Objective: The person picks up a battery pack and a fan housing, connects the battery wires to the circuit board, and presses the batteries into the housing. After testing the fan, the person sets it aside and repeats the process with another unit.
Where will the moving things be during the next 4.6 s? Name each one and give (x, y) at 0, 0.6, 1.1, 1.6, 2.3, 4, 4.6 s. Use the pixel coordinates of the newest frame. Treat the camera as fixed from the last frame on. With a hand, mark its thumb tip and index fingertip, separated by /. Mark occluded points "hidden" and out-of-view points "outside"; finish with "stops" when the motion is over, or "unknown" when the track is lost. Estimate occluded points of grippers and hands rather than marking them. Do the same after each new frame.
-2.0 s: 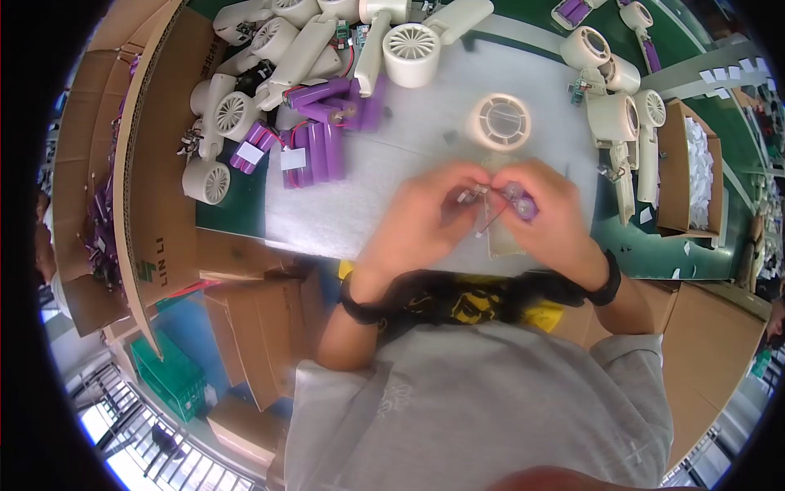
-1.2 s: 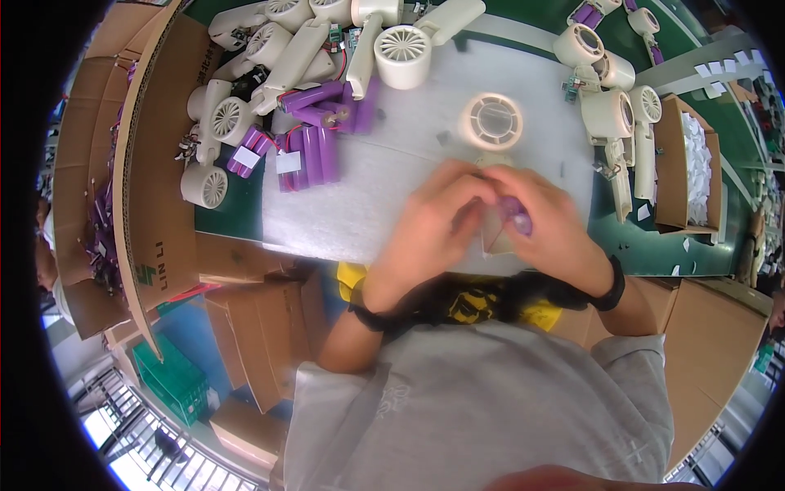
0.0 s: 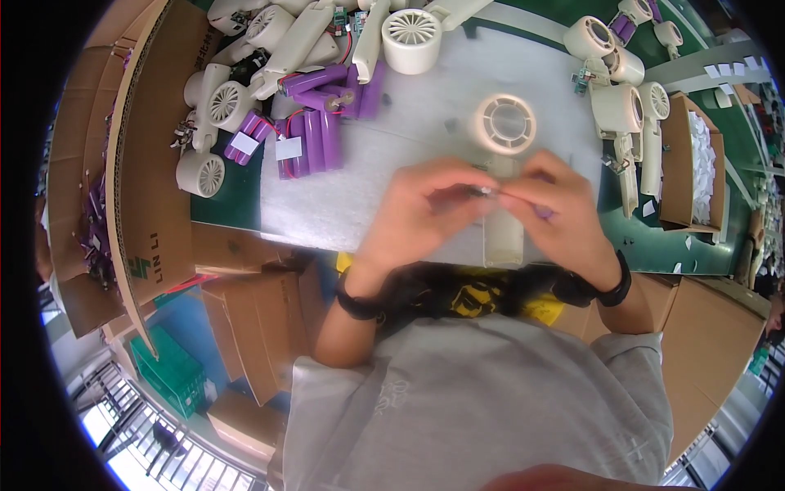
purple battery pack: (543, 209) (543, 206) (543, 203) (540, 200) (535, 201) (540, 199) (543, 192)
left hand: (480, 202)/(490, 184) (478, 210)/(487, 177) (474, 203)/(479, 176) (479, 204)/(505, 167) (477, 202)/(495, 177) (488, 199)/(493, 161) (483, 181)/(507, 169)
right hand: (501, 204)/(503, 193) (502, 209)/(503, 196) (502, 204)/(502, 193) (505, 190)/(512, 166) (504, 199)/(504, 167) (509, 184)/(509, 171) (515, 201)/(515, 165)

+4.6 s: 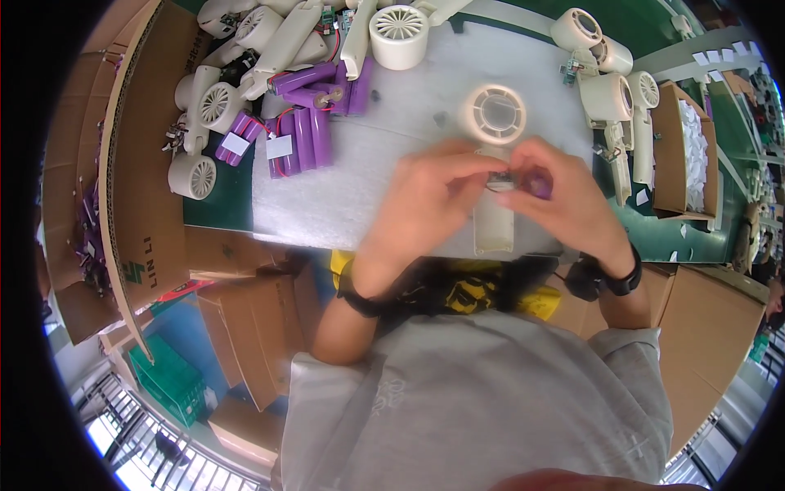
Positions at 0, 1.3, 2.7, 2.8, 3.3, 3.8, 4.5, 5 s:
cream handheld fan housing: (494, 156) (444, 165) (420, 174) (426, 165) (427, 164) (443, 168) (448, 169) (453, 173)
purple battery pack: (537, 184) (497, 187) (520, 193) (520, 193) (507, 205) (527, 245) (486, 237) (485, 234)
left hand: (476, 175)/(501, 162) (436, 198)/(457, 170) (422, 202)/(437, 173) (426, 195)/(443, 164) (437, 195)/(458, 159) (461, 202)/(477, 168) (461, 200)/(481, 169) (459, 201)/(488, 169)
right hand: (510, 195)/(508, 158) (517, 213)/(520, 200) (677, 164)/(677, 160) (680, 171)/(680, 168) (507, 214)/(495, 173) (542, 288)/(496, 200) (505, 263)/(492, 204) (511, 267)/(503, 217)

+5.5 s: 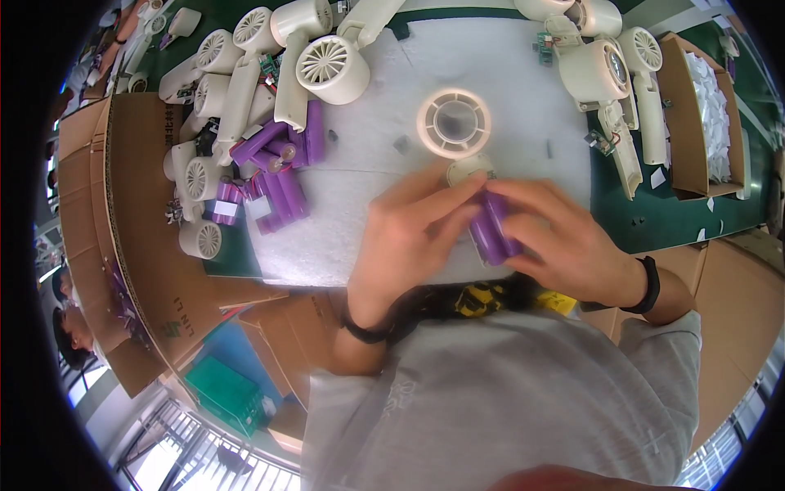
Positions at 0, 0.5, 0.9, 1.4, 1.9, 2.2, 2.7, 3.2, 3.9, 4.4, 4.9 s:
cream handheld fan housing: (467, 166) (471, 168) (484, 165) (520, 76) outside stops
purple battery pack: (493, 228) (495, 230) (504, 228) (527, 131) outside stops
cream handheld fan housing: (347, 47) (347, 47) (347, 47) (347, 47) (347, 47) (347, 47) (347, 47) (347, 47) (362, 43) (447, 115) (468, 161)
purple battery pack: (258, 141) (258, 141) (258, 141) (258, 141) (258, 141) (280, 142) (265, 138) (524, 133) (519, 130) (530, 154) (514, 129)
left hand: (466, 215)/(476, 172) (479, 233)/(477, 172) (486, 230)/(489, 173) (490, 207)/(477, 145) (430, 195)/(424, 166) (278, 163)/(276, 123) (267, 161)/(256, 137) (435, 175)/(416, 121) (363, 100)/(343, 49) (413, 163)/(401, 124) (457, 182)/(448, 145)
right hand: (513, 261)/(506, 230) (509, 256)/(479, 198) (517, 262)/(491, 209) (516, 191)/(508, 127) (519, 161)/(496, 151) (492, 160)/(480, 156) (473, 160)/(460, 156) (479, 123)/(477, 124) (469, 128)/(478, 128) (500, 93)/(477, 113) (466, 147)/(477, 120)

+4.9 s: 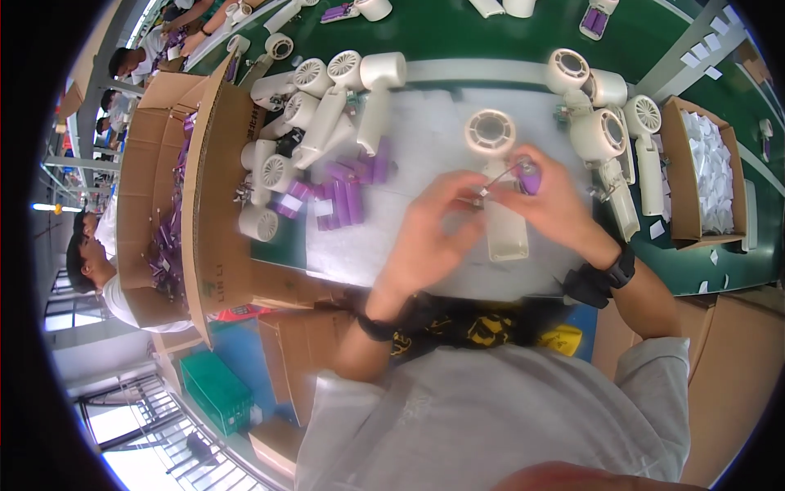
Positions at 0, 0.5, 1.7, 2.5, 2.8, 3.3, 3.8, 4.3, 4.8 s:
purple battery pack: (529, 179) (526, 197) (516, 243) (547, 204) (531, 215) (529, 229) (524, 240) (529, 223) (525, 224)
left hand: (481, 221)/(478, 190) (483, 225)/(482, 201) (482, 234)/(495, 217) (473, 236)/(481, 213) (477, 244)/(481, 222) (476, 226)/(480, 221) (465, 221)/(477, 221) (470, 229)/(482, 221) (475, 231)/(485, 219)
right hand: (492, 194)/(504, 174) (503, 200)/(514, 178) (512, 237)/(508, 224) (514, 209)/(515, 188) (506, 214)/(508, 197) (497, 238)/(499, 226) (494, 251)/(499, 230) (500, 238)/(506, 227) (499, 228)/(498, 219)

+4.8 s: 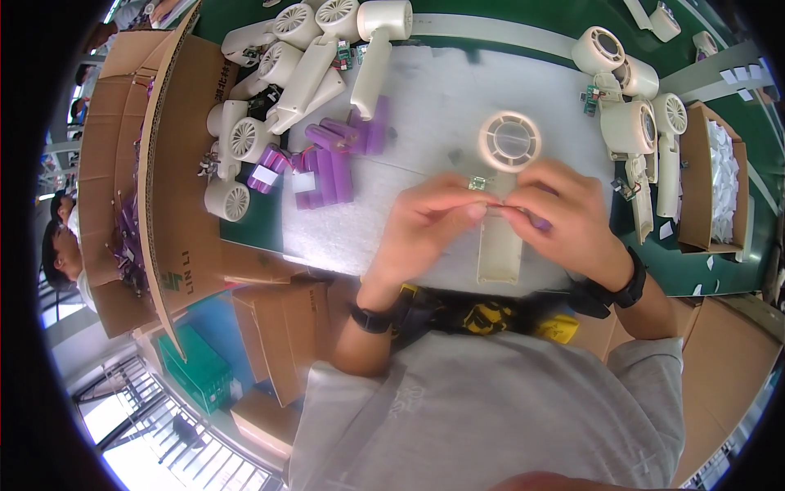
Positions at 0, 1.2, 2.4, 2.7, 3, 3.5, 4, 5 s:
purple battery pack: (541, 211) (550, 213) (546, 225) (545, 225) (541, 230) (540, 221) (542, 213) (560, 196)
left hand: (481, 212)/(492, 199) (484, 213)/(493, 204) (480, 227)/(474, 189) (479, 228)/(474, 192) (478, 224)/(483, 186) (479, 220)/(493, 183) (484, 217)/(497, 195) (508, 215)/(505, 175)
right hand: (507, 210)/(509, 202) (509, 216)/(511, 203) (508, 217)/(506, 210) (507, 215)/(505, 208) (507, 221)/(505, 212) (504, 217)/(506, 188) (510, 214)/(505, 181) (522, 194)/(525, 171)

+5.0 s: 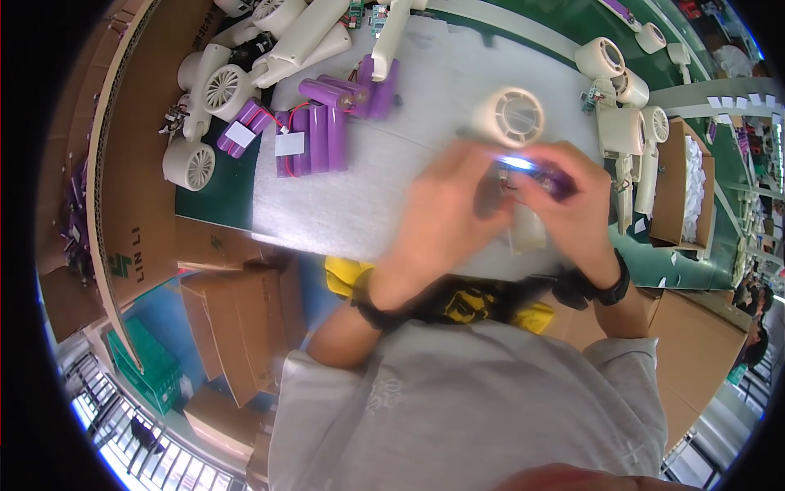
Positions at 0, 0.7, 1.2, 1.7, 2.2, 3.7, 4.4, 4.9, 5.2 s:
cream handheld fan housing: (518, 152) (515, 156) (511, 155) (506, 169) (506, 172) (502, 174) (484, 164) stops
purple battery pack: (556, 183) (556, 190) (547, 181) (548, 207) (548, 207) (548, 207) (534, 201) (527, 207) (517, 203)
cream handheld fan housing: hidden hidden outside outside outside (444, 53) stops
left hand: (499, 199)/(502, 158) (503, 197)/(509, 160) (491, 183)/(513, 166) (479, 193)/(508, 180) (487, 210)/(514, 191) (481, 188)/(503, 178) (456, 180)/(471, 167) (450, 194)/(477, 167) (448, 199)/(475, 172)
right hand: (515, 179)/(520, 156) (521, 186)/(525, 168) (516, 186)/(527, 162) (614, 77)/(599, 28) (589, 6)/outside (412, 23)/(447, 36) (520, 214)/(525, 170) (523, 216)/(520, 195) (531, 212)/(538, 194)

